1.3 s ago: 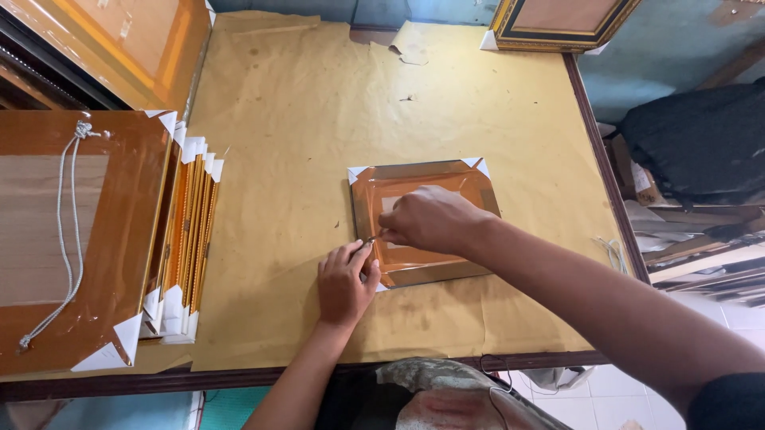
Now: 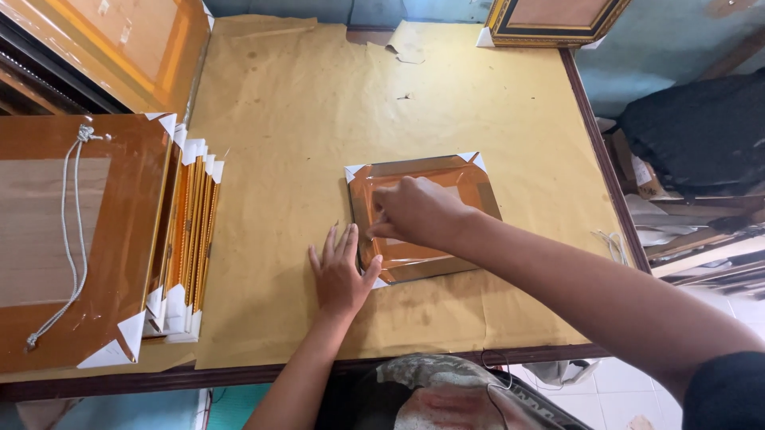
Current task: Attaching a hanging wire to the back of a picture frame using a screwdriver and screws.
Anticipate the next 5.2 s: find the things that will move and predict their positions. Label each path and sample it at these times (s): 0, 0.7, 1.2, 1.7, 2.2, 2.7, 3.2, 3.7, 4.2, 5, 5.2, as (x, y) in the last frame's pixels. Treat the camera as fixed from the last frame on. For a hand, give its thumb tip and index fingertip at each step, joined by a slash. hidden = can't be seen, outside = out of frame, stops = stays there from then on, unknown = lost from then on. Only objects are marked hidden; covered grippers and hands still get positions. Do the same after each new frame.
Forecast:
right hand: (370, 237)/(388, 217) (388, 235)/(403, 231) (385, 236)/(408, 236) (361, 252)/(390, 236) (383, 228)/(397, 236) (383, 234)/(402, 218) (390, 236)/(404, 231) (363, 216)/(392, 202) (379, 237)/(399, 236) (362, 224)/(400, 223) (369, 237)/(399, 230)

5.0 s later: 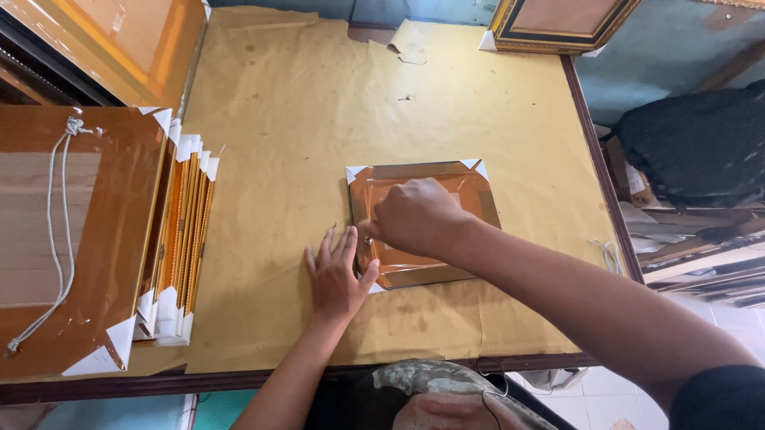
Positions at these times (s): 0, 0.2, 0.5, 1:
right hand: (363, 228)/(401, 228) (370, 242)/(400, 236) (393, 236)/(393, 236) (391, 234)/(387, 217)

